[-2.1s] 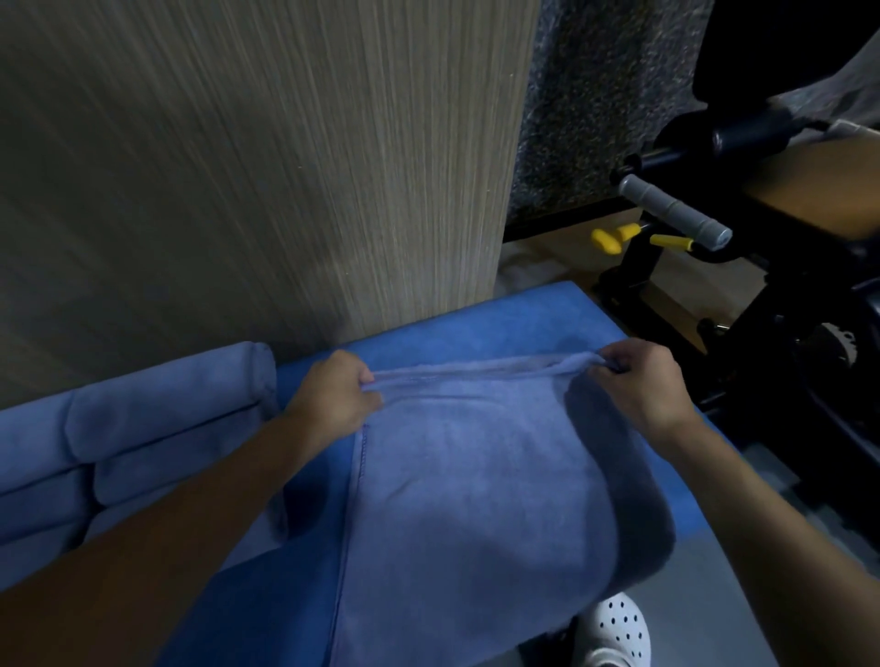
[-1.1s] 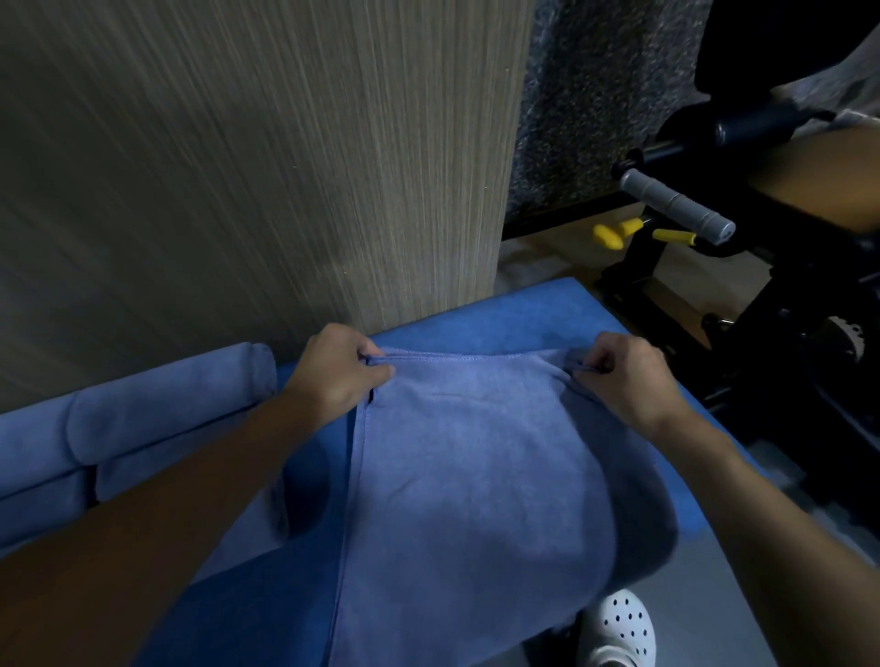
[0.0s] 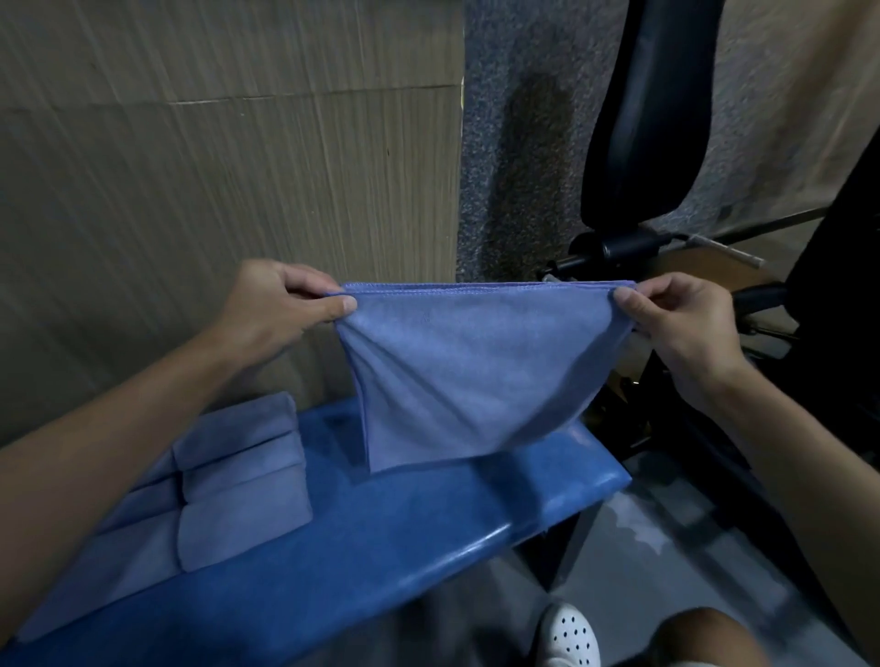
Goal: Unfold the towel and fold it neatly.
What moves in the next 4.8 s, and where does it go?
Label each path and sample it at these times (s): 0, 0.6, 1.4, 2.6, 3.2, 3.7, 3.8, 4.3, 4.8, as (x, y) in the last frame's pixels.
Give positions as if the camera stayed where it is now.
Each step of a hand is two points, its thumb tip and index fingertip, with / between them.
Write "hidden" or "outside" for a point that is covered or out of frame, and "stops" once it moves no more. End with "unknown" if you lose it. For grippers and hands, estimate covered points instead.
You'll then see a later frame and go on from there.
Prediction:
light blue towel: (481, 371) (478, 367) (469, 367) (467, 337) (463, 466) (469, 464) (467, 459) (460, 453) (460, 448)
left hand: (353, 301)/(348, 295) (335, 293)/(337, 287) (314, 264)/(321, 269) (334, 254)/(336, 249) (350, 501)/(351, 500) (362, 445)/(361, 456) (364, 427)/(363, 440) (374, 410)/(367, 426) (380, 404)/(378, 409)
right hand: (615, 286)/(630, 297) (610, 270)/(624, 283) (612, 262)/(608, 281) (603, 246)/(595, 259) (589, 482)/(589, 496) (579, 441)/(580, 457) (569, 424)/(570, 437) (539, 402)/(536, 407) (541, 403)/(539, 408)

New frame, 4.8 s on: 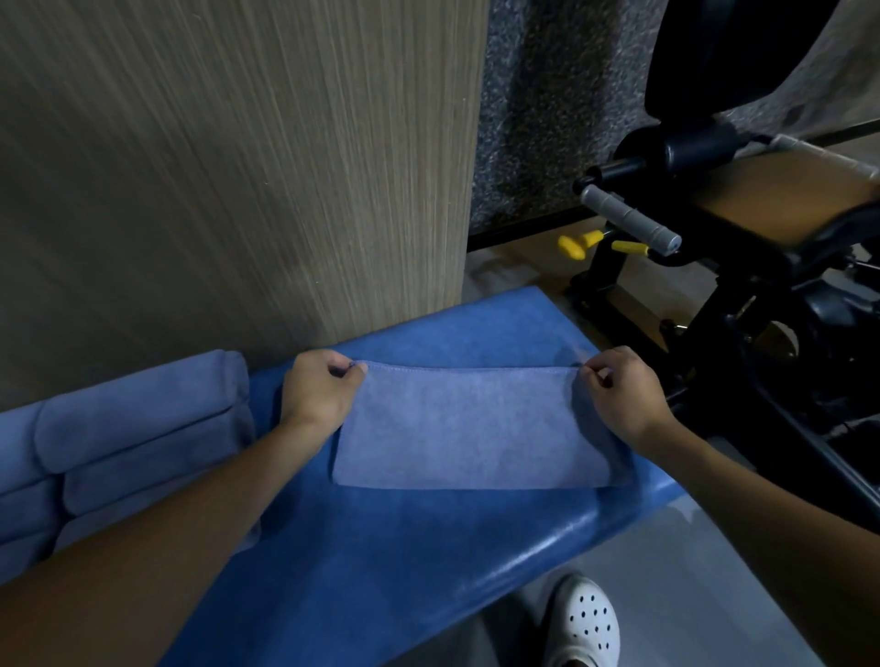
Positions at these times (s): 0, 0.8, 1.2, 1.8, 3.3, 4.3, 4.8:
left hand: (362, 364)/(359, 371) (360, 352)/(359, 363) (368, 349)/(364, 357) (445, 413)/(456, 379) (422, 398)/(422, 352) (414, 386)/(409, 344) (413, 455)/(402, 426)
right hand: (586, 367)/(582, 374) (591, 361)/(588, 368) (584, 362)/(584, 368) (518, 395)/(518, 367) (473, 400)/(478, 364) (510, 393)/(516, 357) (506, 400)/(507, 376)

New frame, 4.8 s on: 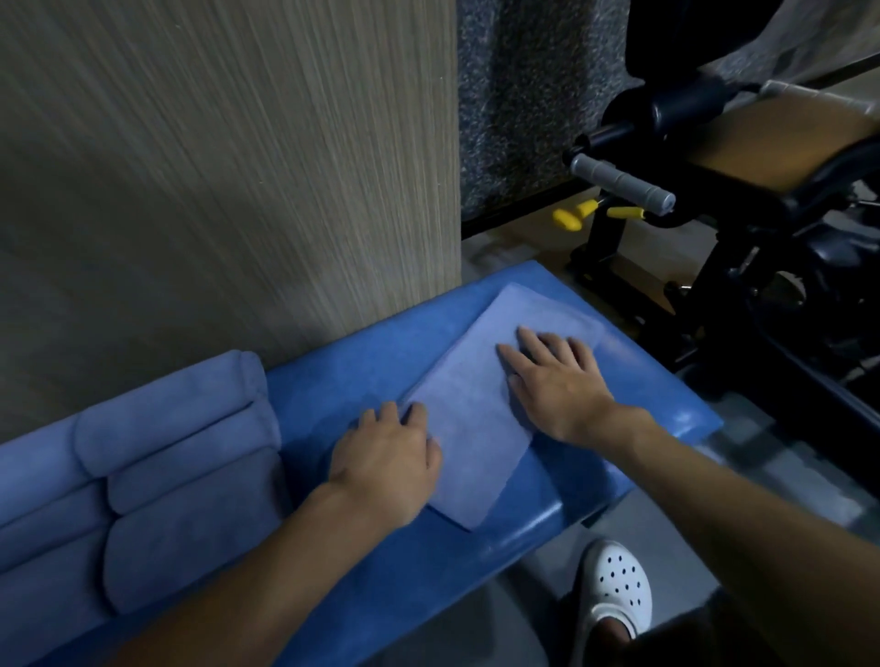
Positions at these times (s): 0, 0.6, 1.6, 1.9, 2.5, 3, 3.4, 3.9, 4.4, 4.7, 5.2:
left hand: (429, 431)/(416, 405) (475, 567)/(478, 455) (469, 465)/(436, 482) (459, 424)/(417, 460) (450, 429)/(434, 418) (457, 483)/(458, 426) (452, 454)/(439, 413) (439, 438)/(446, 385) (459, 473)/(472, 406) (452, 442)/(452, 383) (450, 388)/(442, 368)
right hand: (513, 370)/(513, 349) (602, 550)/(526, 466) (572, 472)/(572, 474) (555, 426)/(569, 449) (545, 423)/(544, 401) (568, 473)/(539, 422) (564, 430)/(558, 424) (548, 398)/(556, 377) (557, 472)/(524, 408) (555, 442)/(533, 388) (546, 394)/(544, 369)

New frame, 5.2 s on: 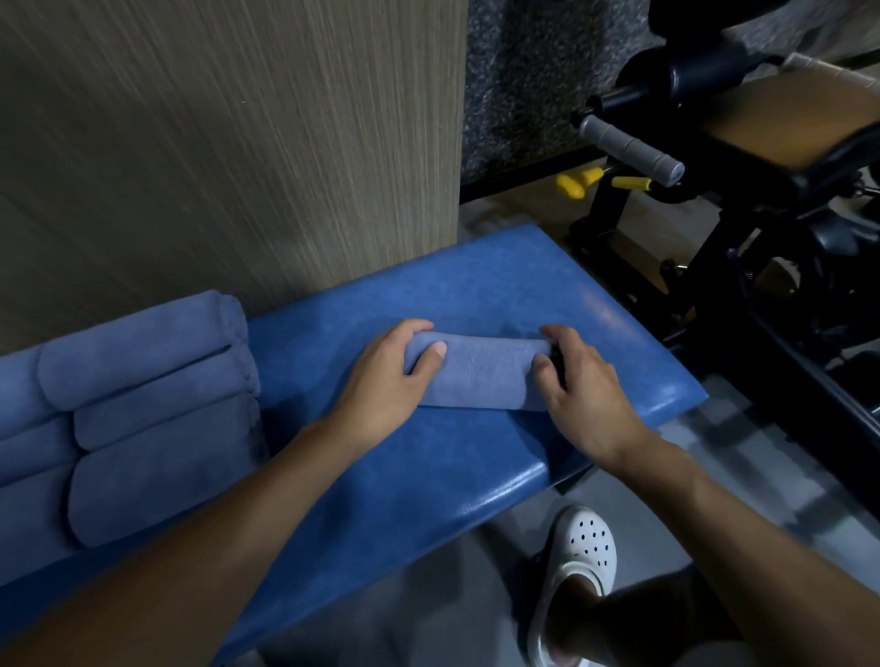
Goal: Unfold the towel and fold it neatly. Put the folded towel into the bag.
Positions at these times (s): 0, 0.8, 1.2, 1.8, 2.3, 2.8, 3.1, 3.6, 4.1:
light blue towel: (481, 371) (430, 402) (246, 446) outside outside outside outside stops
left hand: (438, 344)/(431, 325) (440, 358)/(417, 387) (277, 415)/(289, 400) outside outside outside outside outside outside
right hand: (535, 356)/(535, 332) (430, 409)/(451, 428) (221, 416)/(304, 389) outside outside outside outside outside outside

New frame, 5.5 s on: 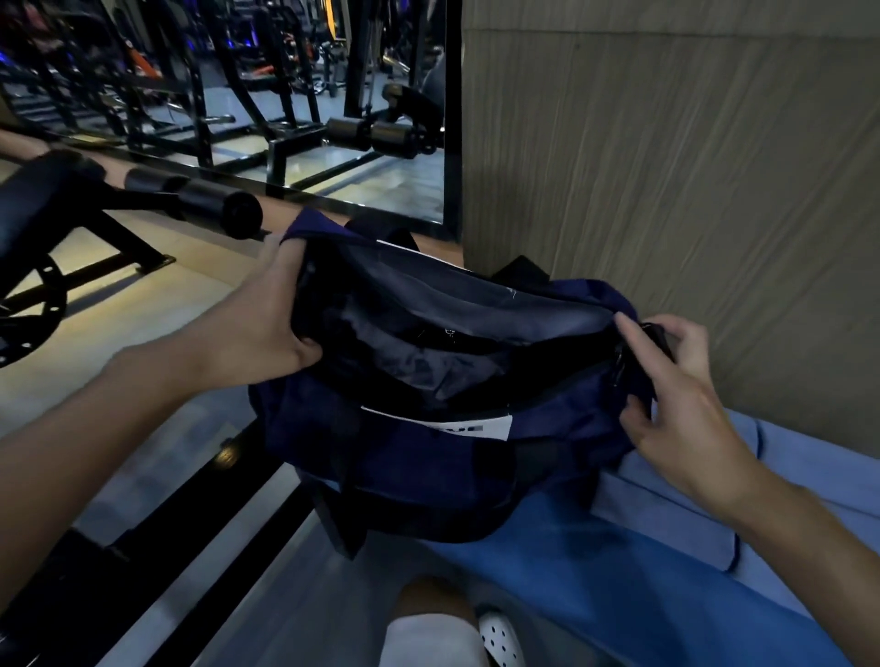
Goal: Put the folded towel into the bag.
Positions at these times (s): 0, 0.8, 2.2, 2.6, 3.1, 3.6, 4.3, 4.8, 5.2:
light blue towel: (718, 478) (718, 478) (718, 478) (718, 478) (718, 478) (718, 478) (711, 488) (810, 515) outside
navy duffel bag: (440, 378) outside outside outside outside outside stops
left hand: (317, 344)/(338, 246) (791, 361)/(854, 204) outside outside outside (875, 533)/(859, 513) (731, 530)/(707, 472) (849, 533)/(824, 461) outside
right hand: (638, 398)/(620, 317) outside outside outside outside outside (743, 516)/(765, 487) (865, 475)/outside outside

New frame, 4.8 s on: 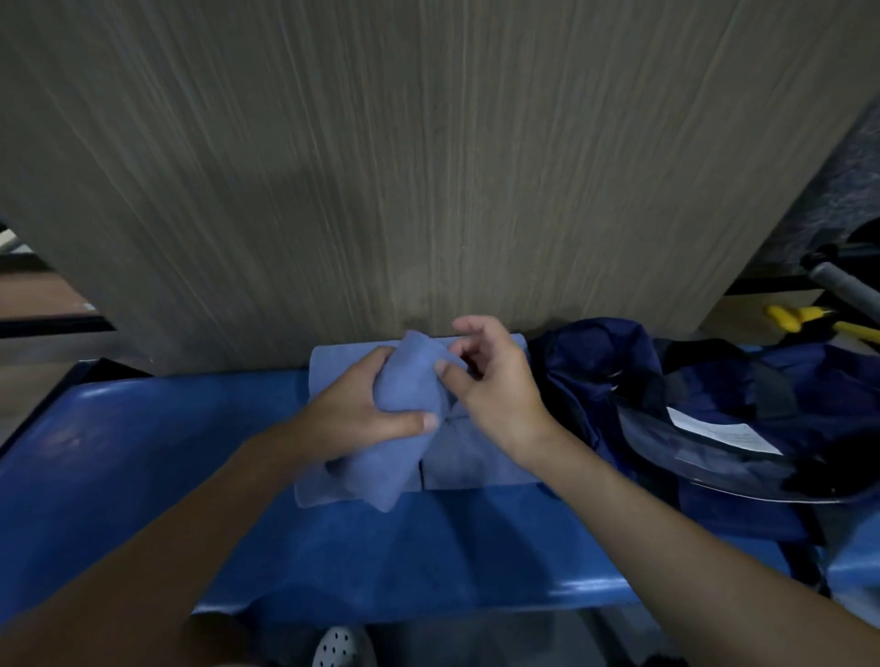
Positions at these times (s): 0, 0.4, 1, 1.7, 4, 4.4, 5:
light blue towel: (396, 419) (601, 397) (795, 481) (787, 401) hidden (592, 375) (592, 377)
navy duffel bag: (715, 426) (715, 426) (702, 430) (701, 432) (693, 435) (689, 445) (696, 454)
left hand: (437, 416)/(421, 363) (621, 353)/(598, 348) (664, 412)/(651, 401) (662, 396)/(703, 280) (627, 377)/(651, 263) (630, 384)/(641, 263) (620, 399)/(638, 285)
right hand: (437, 363)/(447, 331) (626, 384)/(626, 350) (798, 428)/(817, 380) (807, 362)/(820, 331) unknown

